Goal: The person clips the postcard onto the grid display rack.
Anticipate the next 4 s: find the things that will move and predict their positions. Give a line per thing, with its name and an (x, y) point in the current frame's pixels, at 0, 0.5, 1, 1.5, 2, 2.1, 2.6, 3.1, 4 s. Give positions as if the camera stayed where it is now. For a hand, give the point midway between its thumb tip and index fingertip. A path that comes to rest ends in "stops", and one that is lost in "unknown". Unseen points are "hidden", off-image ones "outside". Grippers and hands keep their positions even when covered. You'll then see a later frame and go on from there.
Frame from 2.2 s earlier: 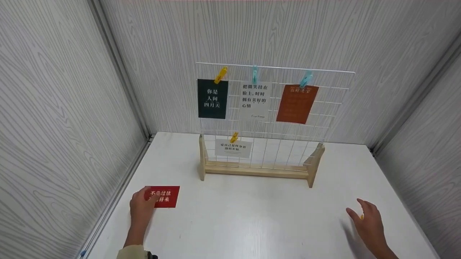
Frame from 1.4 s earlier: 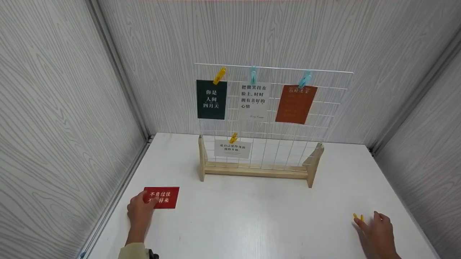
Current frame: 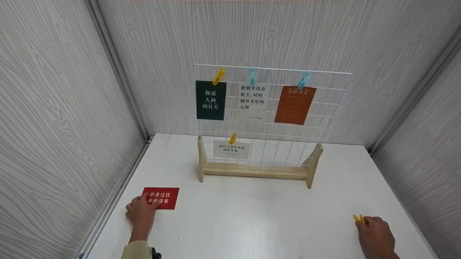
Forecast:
red postcard with white text: (160, 199) (160, 199) (161, 200) (160, 200) (161, 200) (161, 200) (166, 201) (176, 203) (180, 204)
left hand: (149, 195) (149, 195) (148, 198) (148, 199) (146, 200) (147, 200) (151, 195) (159, 192) (169, 194)

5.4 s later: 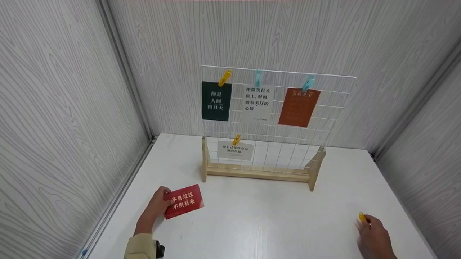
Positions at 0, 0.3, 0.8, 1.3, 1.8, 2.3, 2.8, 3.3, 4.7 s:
red postcard with white text: (182, 201) (186, 201) (193, 197) (204, 196) (218, 197) (231, 192) (250, 193) (261, 186) (283, 167)
yellow clothespin: (363, 219) (360, 215) (358, 211) (348, 208) (339, 208) (329, 204) (325, 201) (321, 193) (309, 166)
left hand: (170, 192) (171, 190) (178, 189) (191, 190) (202, 189) (216, 182) (234, 179) (245, 173) (267, 155)
right hand: (360, 213) (356, 210) (352, 204) (343, 200) (334, 199) (325, 194) (320, 191) (317, 185) (307, 159)

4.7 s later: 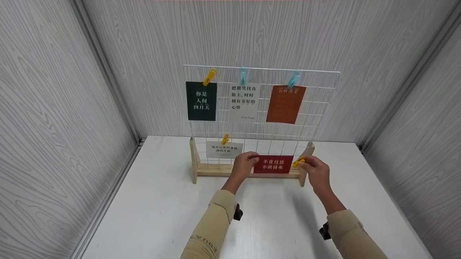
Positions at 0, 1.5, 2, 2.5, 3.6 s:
red postcard with white text: (273, 164) (272, 153) stops
yellow clothespin: (298, 163) (281, 143) stops
left hand: (257, 153) (256, 142) stops
right hand: (296, 155) (279, 138) (277, 138) (277, 137) (283, 138)

